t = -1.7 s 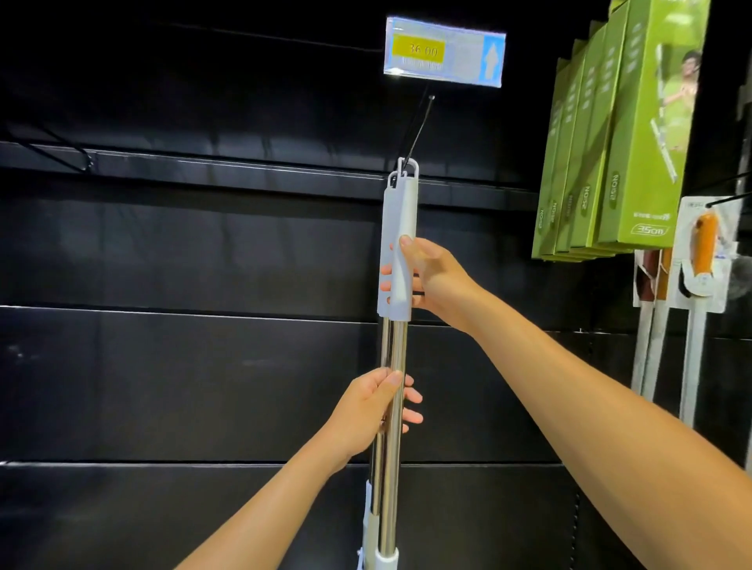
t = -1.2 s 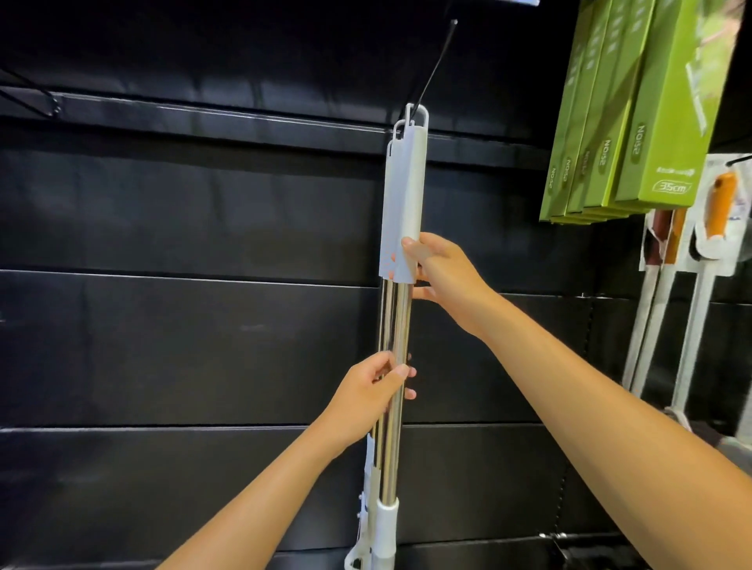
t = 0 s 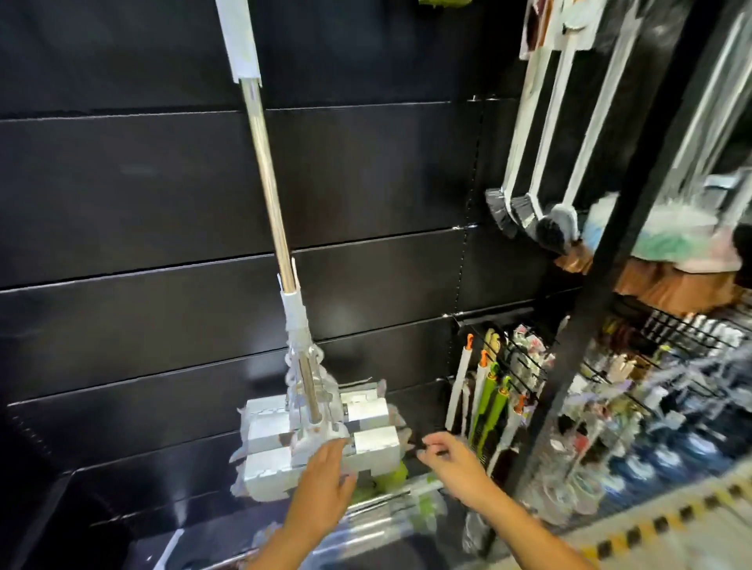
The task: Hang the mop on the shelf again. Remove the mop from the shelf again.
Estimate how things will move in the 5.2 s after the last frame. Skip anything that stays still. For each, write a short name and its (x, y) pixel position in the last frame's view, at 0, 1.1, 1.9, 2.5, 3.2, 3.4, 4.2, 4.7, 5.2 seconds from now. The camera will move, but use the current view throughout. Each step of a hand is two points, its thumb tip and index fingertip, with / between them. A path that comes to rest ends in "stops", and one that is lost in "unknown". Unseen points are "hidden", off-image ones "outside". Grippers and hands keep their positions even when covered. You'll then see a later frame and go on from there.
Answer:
left hand: (354, 476)/(349, 442) outside outside outside outside outside outside outside outside
right hand: (418, 460)/(421, 452) outside outside outside outside outside outside outside outside

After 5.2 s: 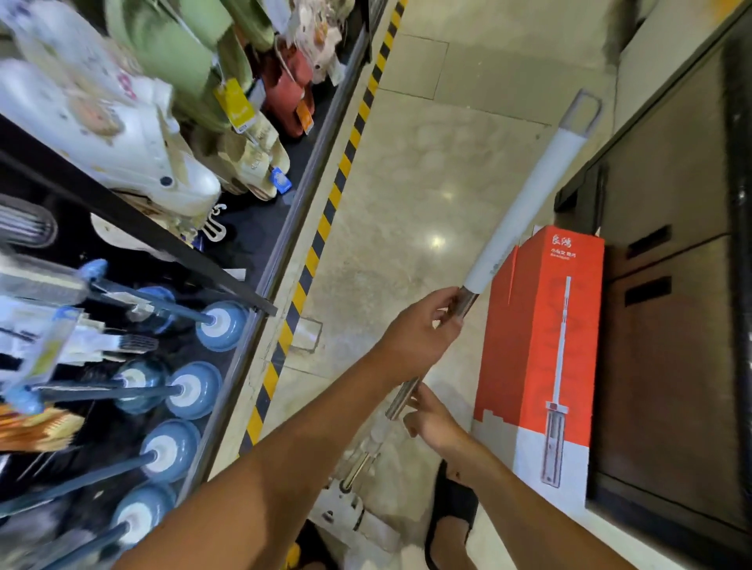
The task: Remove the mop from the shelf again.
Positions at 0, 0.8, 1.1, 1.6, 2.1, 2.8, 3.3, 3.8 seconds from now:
white flat mop with steel pole: (402, 400) outside outside outside hidden hidden hidden hidden
left hand: (458, 314)/(462, 289) outside/(351, 559) outside unknown
right hand: (401, 425)/(400, 382) outside outside unknown

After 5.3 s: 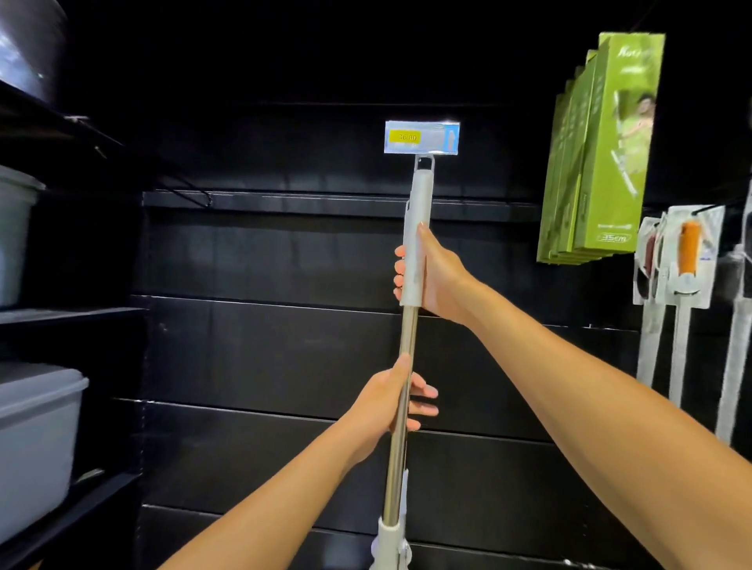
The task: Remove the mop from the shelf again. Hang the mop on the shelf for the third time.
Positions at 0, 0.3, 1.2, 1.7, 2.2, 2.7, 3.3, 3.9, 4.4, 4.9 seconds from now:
white flat mop with steel pole: (392, 494) (391, 479) (394, 466) (394, 466) (398, 465) (398, 465) hidden hidden hidden hidden
left hand: (407, 356)/(426, 388) (402, 345)/(422, 376) (406, 353)/(422, 376) (402, 394)/(408, 392) (406, 560)/(394, 510) outside unknown
right hand: (417, 227)/(397, 256) (408, 225)/(390, 253) (412, 248)/(393, 271) (416, 327)/(409, 332) (452, 555)/(455, 543) outside unknown

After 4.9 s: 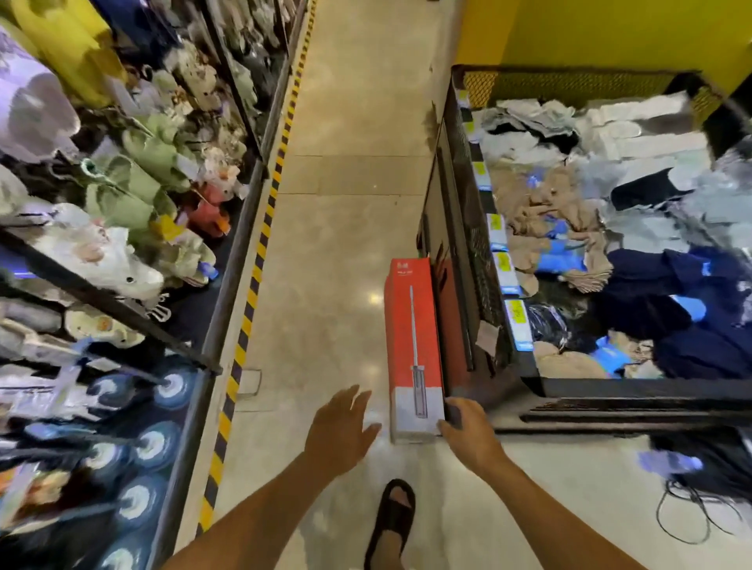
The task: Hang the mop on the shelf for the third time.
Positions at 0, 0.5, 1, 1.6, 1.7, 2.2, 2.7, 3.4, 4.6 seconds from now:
red and white mop packaging box: (415, 341) (415, 341) (415, 341) (405, 343) (403, 345) (389, 372) (372, 371) (312, 353) hidden
left hand: (379, 423)/(365, 402) (400, 400)/(386, 387) (411, 389)/(407, 395) (392, 379)/(391, 379) (390, 378)/(388, 379) (375, 414)/(374, 415) (354, 292)/(358, 305) (262, 300)/(255, 295) unknown
right hand: (437, 427)/(443, 409) (425, 401)/(428, 392) (422, 394)/(439, 385) (420, 380)/(415, 381) (417, 366)/(411, 371) (401, 355)/(403, 364) (393, 366)/(402, 358) (265, 163)/(292, 130) unknown

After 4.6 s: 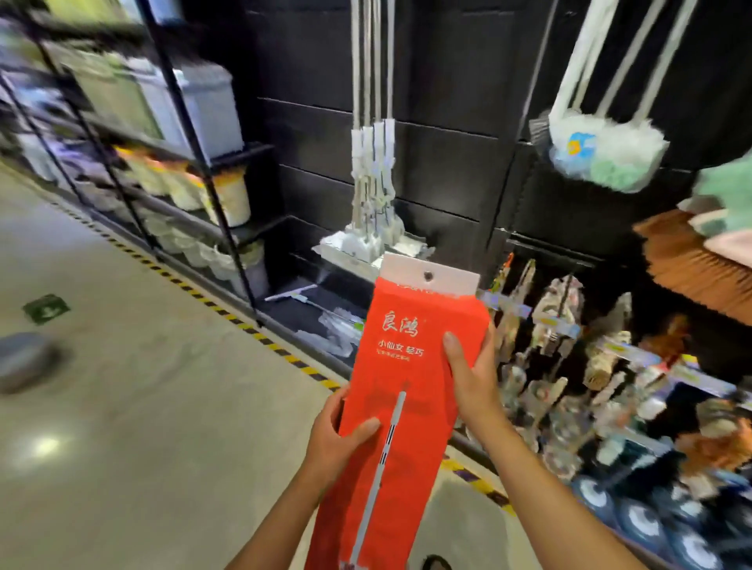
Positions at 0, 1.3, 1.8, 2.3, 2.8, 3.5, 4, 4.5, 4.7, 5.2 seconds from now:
red and white mop packaging box: (394, 435) (251, 311) (184, 274) (199, 213) (226, 168) (208, 93) (189, 18) outside outside (233, 15)
left hand: (381, 421)/(364, 389) (240, 315)/(217, 309) (172, 272)/(159, 270) (189, 205)/(181, 206) (216, 157)/(217, 159) (192, 83)/(204, 79) (168, 9)/(180, 0) outside outside outside
right hand: (447, 336)/(471, 306) (249, 241)/(261, 219) (179, 213)/(196, 194) (197, 157)/(211, 143) (221, 109)/(239, 96) (186, 29)/outside outside outside outside outside

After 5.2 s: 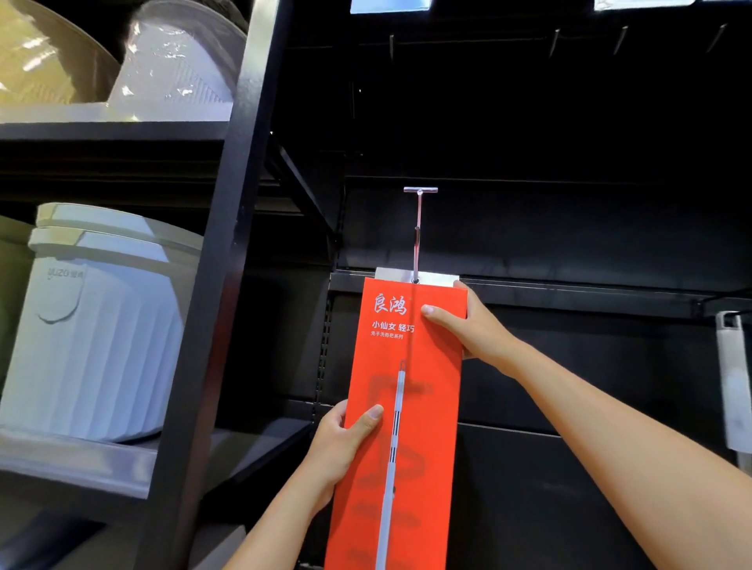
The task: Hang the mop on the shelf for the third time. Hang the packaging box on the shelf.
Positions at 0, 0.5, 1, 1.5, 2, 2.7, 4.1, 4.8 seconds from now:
red and white mop packaging box: (397, 452) (397, 458) (400, 462) (404, 452) (393, 435) hidden hidden hidden
left hand: (384, 407)/(380, 408) (389, 400)/(382, 403) (392, 419)/(374, 405) (390, 490)/(365, 452) outside unknown
right hand: (422, 307)/(436, 286) (418, 315)/(431, 298) (425, 343)/(447, 314) (437, 435)/(460, 405) outside unknown

